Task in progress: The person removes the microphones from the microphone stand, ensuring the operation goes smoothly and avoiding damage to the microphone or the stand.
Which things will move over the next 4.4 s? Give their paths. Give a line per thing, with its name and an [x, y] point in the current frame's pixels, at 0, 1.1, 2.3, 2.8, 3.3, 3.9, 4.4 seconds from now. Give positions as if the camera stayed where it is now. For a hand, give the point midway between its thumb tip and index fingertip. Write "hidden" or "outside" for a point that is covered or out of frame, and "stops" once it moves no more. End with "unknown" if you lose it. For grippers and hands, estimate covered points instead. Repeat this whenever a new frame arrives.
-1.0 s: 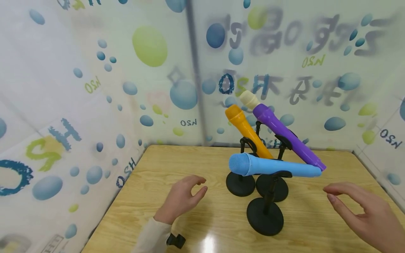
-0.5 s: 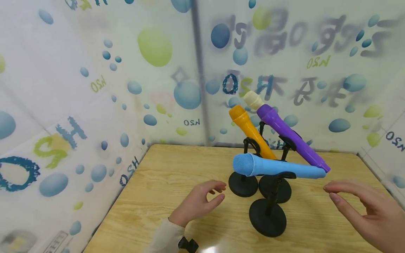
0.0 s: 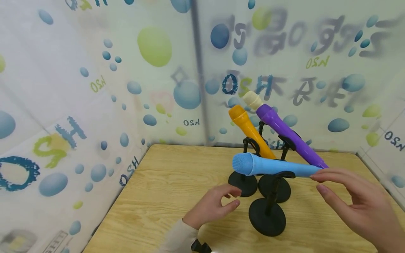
light blue toy microphone: [276, 167] [276, 167] [276, 167] [272, 168] [264, 172] [256, 177] [252, 177]
black microphone stand with round base: [271, 203] [271, 203] [272, 202] [269, 205] [263, 206] [257, 210] [255, 210]
left hand: [238, 198] [256, 206] [273, 203] [270, 205] [264, 210] [258, 215] [256, 217]
right hand: [311, 182] [288, 173] [259, 167] [256, 169] [247, 172] [237, 177] [231, 177]

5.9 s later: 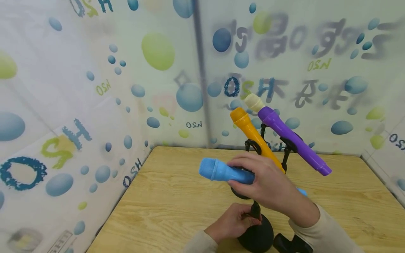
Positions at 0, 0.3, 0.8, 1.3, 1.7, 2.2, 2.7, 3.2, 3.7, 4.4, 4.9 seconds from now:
light blue toy microphone: [247, 177] [244, 177] [240, 177] [238, 176] [236, 175] [231, 174] [228, 173] [221, 172] [215, 169] [202, 165] [219, 163]
black microphone stand with round base: [256, 212] [256, 213] [254, 213] [255, 212] [255, 213] [256, 213] [256, 212] [256, 212] [256, 226] [253, 231] [257, 211]
right hand: [225, 176] [221, 175] [217, 175] [215, 174] [213, 173] [207, 172] [205, 172] [197, 170] [190, 167] [177, 164] [193, 160]

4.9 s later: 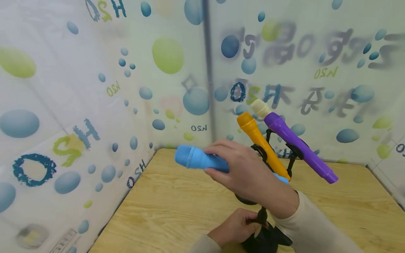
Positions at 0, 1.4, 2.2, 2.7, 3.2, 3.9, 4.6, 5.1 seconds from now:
light blue toy microphone: [227, 166] [287, 182] [303, 212] hidden [311, 213] [325, 219] [324, 221] [319, 225]
right hand: [201, 162] [269, 169] [291, 182] [301, 188] [309, 194] [318, 203] [319, 207] [315, 207]

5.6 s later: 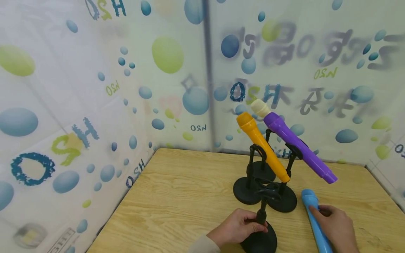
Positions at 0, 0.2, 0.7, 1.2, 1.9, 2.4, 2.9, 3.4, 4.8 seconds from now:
right hand: [314, 209] [314, 209] [323, 203] [304, 202] [279, 198] [269, 200] [258, 206] [255, 210] [258, 214]

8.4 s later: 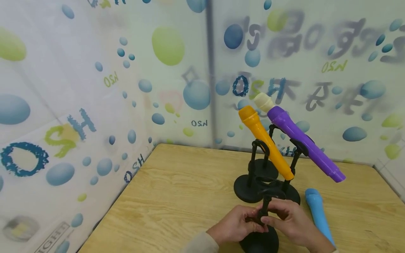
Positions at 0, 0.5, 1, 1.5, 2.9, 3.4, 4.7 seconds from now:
black microphone stand with round base: [263, 214] [263, 215] [263, 219] [262, 219] [240, 210] [219, 196] [188, 169]
left hand: [264, 226] [263, 224] [263, 226] [264, 226] [241, 214] [221, 203] [188, 173]
right hand: [256, 214] [257, 208] [257, 211] [258, 212] [258, 203] [251, 199] [253, 201]

